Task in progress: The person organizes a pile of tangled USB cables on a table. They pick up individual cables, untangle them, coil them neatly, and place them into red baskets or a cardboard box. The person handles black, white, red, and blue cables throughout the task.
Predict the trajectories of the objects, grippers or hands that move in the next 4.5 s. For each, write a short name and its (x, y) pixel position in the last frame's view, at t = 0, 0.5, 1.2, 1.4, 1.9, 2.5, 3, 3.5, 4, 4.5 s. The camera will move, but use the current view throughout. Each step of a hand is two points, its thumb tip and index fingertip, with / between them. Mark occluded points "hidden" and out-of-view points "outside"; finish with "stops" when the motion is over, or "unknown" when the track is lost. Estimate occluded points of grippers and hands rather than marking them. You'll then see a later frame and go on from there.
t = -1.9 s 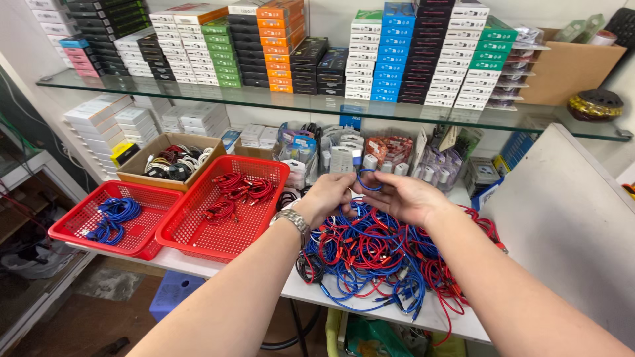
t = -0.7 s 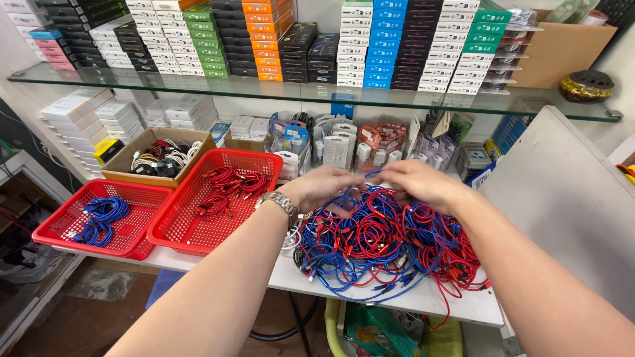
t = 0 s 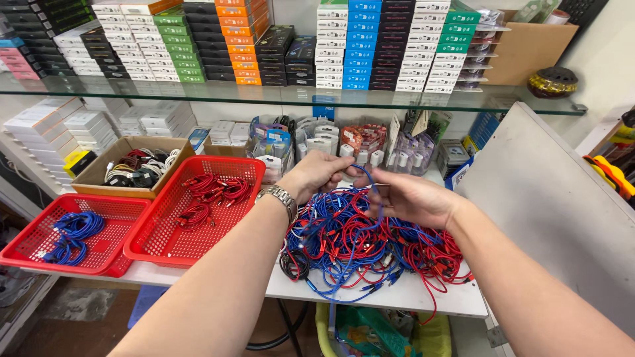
blue braided USB cable: (373, 193) (380, 187) (383, 155) (374, 168) (380, 177) (390, 157) (386, 148) (333, 172) (422, 150) (350, 176)
left hand: (349, 159)/(352, 176) (356, 162)/(357, 178) (340, 170)/(347, 166) (328, 159)/(335, 153) (319, 163)/(326, 160) (345, 164)/(351, 182) (354, 146)/(373, 168) (342, 111)/(347, 111) (371, 172)/(377, 184) (363, 145)/(361, 155)
right hand: (377, 183)/(365, 194) (370, 169)/(363, 174) (400, 138)/(390, 149) (388, 159)/(380, 168) (416, 192)/(416, 198) (410, 149)/(403, 159) (420, 138)/(415, 147) (341, 200)/(332, 211) (439, 130)/(435, 141) (359, 200)/(342, 212)

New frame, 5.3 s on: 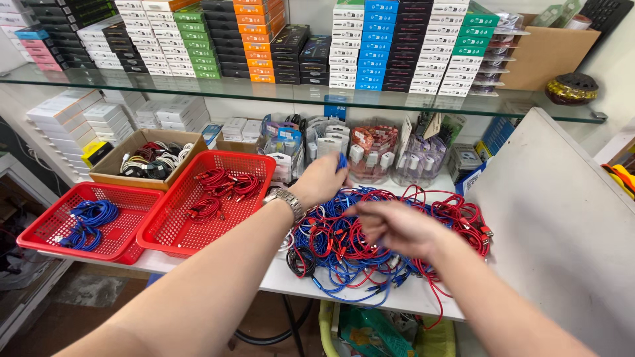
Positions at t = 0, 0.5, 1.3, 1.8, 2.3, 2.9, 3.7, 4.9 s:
blue braided USB cable: (343, 174) (387, 160) (372, 160) (356, 201) (374, 155) (362, 191) (368, 184) (389, 181)
left hand: (351, 166)/(349, 173) (384, 125)/(390, 141) (371, 128)/(374, 147) (357, 199)/(346, 209) (369, 123)/(378, 135) (378, 171)/(372, 196) (361, 178)/(354, 175) (379, 176)/(376, 167)
right hand: (360, 203)/(346, 214) (401, 173)/(401, 186) (416, 189)/(409, 193) (378, 206)/(366, 213) (386, 186)/(376, 183) (379, 189)/(374, 179) (404, 188)/(402, 179) (394, 188)/(393, 180)

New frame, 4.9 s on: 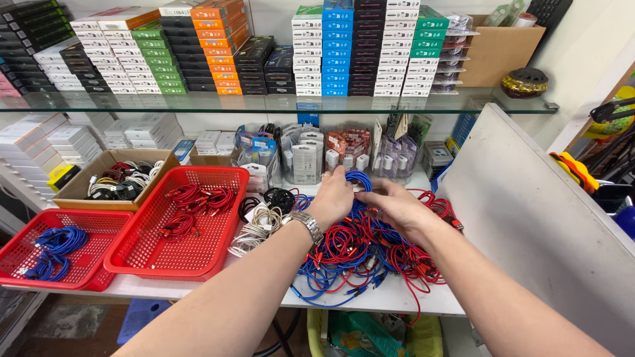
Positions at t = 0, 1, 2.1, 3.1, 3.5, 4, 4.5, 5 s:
blue braided USB cable: (357, 186) (239, 197) (42, 257) (42, 265) stops
white USB cable: hidden hidden hidden hidden (259, 217) (266, 214) (288, 182) (289, 174)
left hand: (348, 182)/(345, 174) (216, 195)/(224, 192) (7, 252)/(9, 248) (155, 187)/(157, 184) (237, 188)/(239, 185) (251, 193)/(251, 196) (282, 181)/(284, 179) (289, 177)/(280, 176)
right hand: (360, 193)/(360, 186) (251, 194)/(244, 187) (71, 257)/(82, 245) (165, 182)/(170, 181) (256, 197)/(258, 193) (281, 212)/(284, 213) (300, 174)/(301, 174) (316, 168)/(313, 172)

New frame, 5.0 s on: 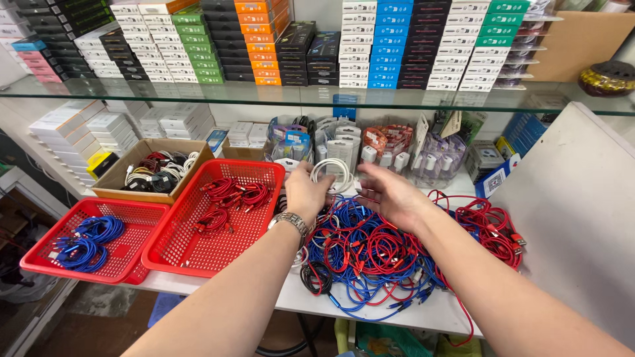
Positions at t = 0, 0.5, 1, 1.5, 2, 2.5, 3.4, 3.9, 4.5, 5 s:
white USB cable: (331, 176) (297, 179) (292, 197) (280, 237) (254, 221) (263, 240) (316, 247) (346, 220) (326, 220) (342, 209)
left hand: (331, 178)/(321, 177) (283, 182)/(292, 182) (293, 207)/(289, 210) (254, 231)/(268, 223) (207, 198)/(216, 208) (245, 191)/(254, 194) (323, 248)/(316, 260) (249, 215)/(256, 218) (279, 178)/(301, 179) (265, 188)/(287, 186)
right hand: (364, 170)/(357, 175) (384, 183)/(380, 185) (290, 200)/(293, 197) (313, 223)/(308, 234) (416, 212)/(412, 212) (282, 255)/(286, 259) (334, 197)/(322, 190) (395, 186)/(390, 175) (349, 249)/(349, 261) (376, 229)/(383, 212)

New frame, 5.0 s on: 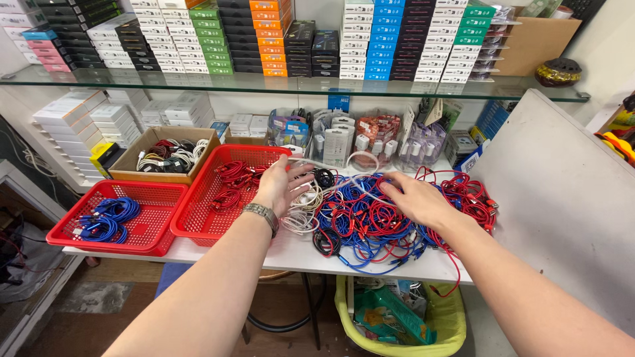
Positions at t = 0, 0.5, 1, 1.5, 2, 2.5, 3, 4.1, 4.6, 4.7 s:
white USB cable: (352, 173) (376, 171) (369, 201) (365, 205) (357, 218) (350, 211) (370, 226) (392, 171) (389, 188) (366, 184)
left hand: (283, 156)/(301, 157) (328, 196)/(325, 205) (362, 194)/(360, 191) (299, 158)/(310, 159) (346, 157)/(349, 166) (304, 174)/(306, 185) (338, 181)/(337, 192) (318, 150)/(333, 159) (321, 134)/(330, 138) (308, 120)/(318, 121)
right hand: (381, 188)/(387, 176) (393, 188)/(416, 138) (378, 175)/(387, 150) (462, 195)/(452, 199) (377, 156)/(368, 166) (449, 173)/(453, 179) (394, 206)/(385, 189) (396, 156)/(387, 146) (380, 157)/(376, 154) (367, 179)/(356, 180)

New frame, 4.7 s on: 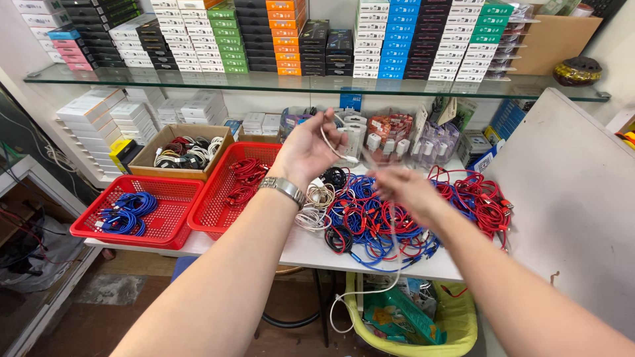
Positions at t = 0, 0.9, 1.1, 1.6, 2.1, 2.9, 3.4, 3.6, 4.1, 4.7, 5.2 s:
white USB cable: (377, 178) (338, 175) (322, 190) (327, 185) (392, 173) (374, 186) (369, 168) (350, 147) (359, 177) (375, 150) (351, 178)
left hand: (320, 114)/(330, 115) (321, 106)/(336, 104) (318, 117)/(334, 114) (324, 121)/(335, 120) (366, 182)/(374, 195) (353, 182)/(357, 194) (346, 145)/(358, 152) (324, 116)/(337, 115) (356, 164)/(354, 172) (361, 121)/(372, 122) (355, 147)/(357, 151)
right hand: (378, 174)/(367, 175) (345, 210)/(333, 213) (320, 209)/(305, 216) (329, 224)/(321, 236) (399, 162)/(395, 166) (381, 182)/(377, 190) (400, 178)/(390, 184) (392, 192)/(380, 199) (376, 186)/(371, 194) (408, 179)/(394, 182) (376, 218)/(366, 231)

